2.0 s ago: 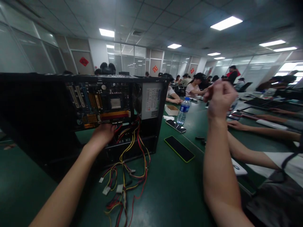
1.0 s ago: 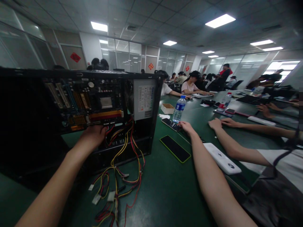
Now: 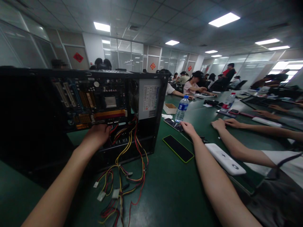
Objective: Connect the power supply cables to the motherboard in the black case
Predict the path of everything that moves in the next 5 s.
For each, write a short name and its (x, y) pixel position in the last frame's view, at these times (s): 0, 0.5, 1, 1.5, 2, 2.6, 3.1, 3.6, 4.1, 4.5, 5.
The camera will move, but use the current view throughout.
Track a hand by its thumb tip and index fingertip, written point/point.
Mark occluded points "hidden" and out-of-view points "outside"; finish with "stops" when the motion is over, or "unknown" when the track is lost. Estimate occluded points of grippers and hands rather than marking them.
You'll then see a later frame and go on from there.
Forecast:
multicolored power cable bundle with black connector: (116, 133) (116, 134) (117, 133) (116, 133) (113, 128) (88, 135) (97, 155) (104, 139) (130, 116) (131, 120) (114, 125)
red and yellow cables with white plugs: (119, 185) (119, 185) (119, 185) (119, 185) (119, 185) (119, 185) (119, 185) (121, 190) (147, 192) (122, 192) (122, 192)
left hand: (110, 126)/(109, 129) (110, 127)/(110, 129) (110, 127)/(110, 130) (109, 126)/(107, 128) (113, 131)/(111, 129) (78, 116)/(70, 116) (60, 123)/(56, 130) (126, 180)/(123, 165) (152, 215)/(153, 193) (116, 159)/(122, 138) (107, 141)/(99, 94)
right hand: (180, 122)/(179, 124) (171, 127)/(175, 120) unknown

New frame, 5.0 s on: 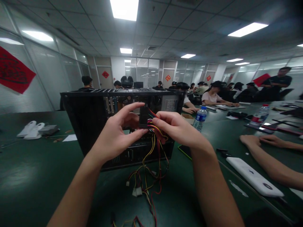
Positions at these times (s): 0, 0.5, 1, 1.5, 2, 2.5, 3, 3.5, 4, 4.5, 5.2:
multicolored power cable bundle with black connector: (151, 123) (148, 130) (147, 135) (146, 136) (146, 138) (141, 138) (135, 137) stops
left hand: (148, 132)/(143, 105) (146, 136)/(146, 111) (141, 137)/(145, 114) (141, 139)/(139, 120) (138, 139)/(139, 123) (134, 135)/(134, 129) (134, 138)/(132, 141) (135, 134)/(131, 140) (134, 132)/(132, 136) stops
right hand: (150, 121)/(157, 131) (144, 126)/(152, 133) (141, 128)/(144, 135) (140, 128)/(143, 138) (141, 130)/(133, 127) (137, 129)/(135, 127) (137, 129)/(136, 128) (137, 133)/(136, 131) (140, 133)/(140, 130) stops

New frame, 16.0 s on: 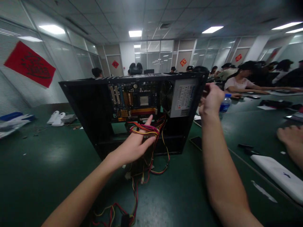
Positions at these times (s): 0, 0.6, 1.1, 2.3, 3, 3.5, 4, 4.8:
multicolored power cable bundle with black connector: (144, 129) (132, 109) (131, 106) (124, 105) (125, 100) (122, 102) (126, 104) (130, 107)
red and yellow cables with white plugs: (140, 173) (137, 171) (118, 186) (134, 169) (138, 161) (141, 154) (139, 148) hidden
left hand: (154, 137)/(154, 120) (144, 115)/(146, 111) (132, 106)/(139, 105) (129, 101)/(136, 107) (138, 105)/(142, 116) (132, 103)/(138, 111) (135, 106)/(142, 113) (139, 111)/(139, 120)
right hand: (239, 83)/(206, 91) (156, 164)/(146, 161) (132, 180)/(130, 174) (146, 177)/(147, 155) unknown

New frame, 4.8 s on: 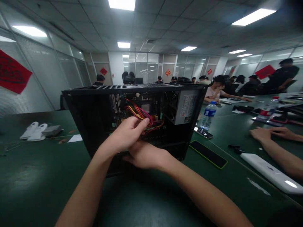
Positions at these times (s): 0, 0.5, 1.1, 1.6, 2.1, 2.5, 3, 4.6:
multicolored power cable bundle with black connector: (140, 114) (153, 120) (162, 123) (148, 128) (148, 137) stops
left hand: (151, 118)/(149, 128) (160, 138)/(159, 144) (153, 111)/(152, 113) (147, 119)/(139, 113) unknown
right hand: (125, 157)/(122, 146) (154, 125)/(148, 119) (163, 105)/(164, 112) (148, 113)/(147, 116) (152, 129)/(154, 128) (150, 129)/(152, 132) stops

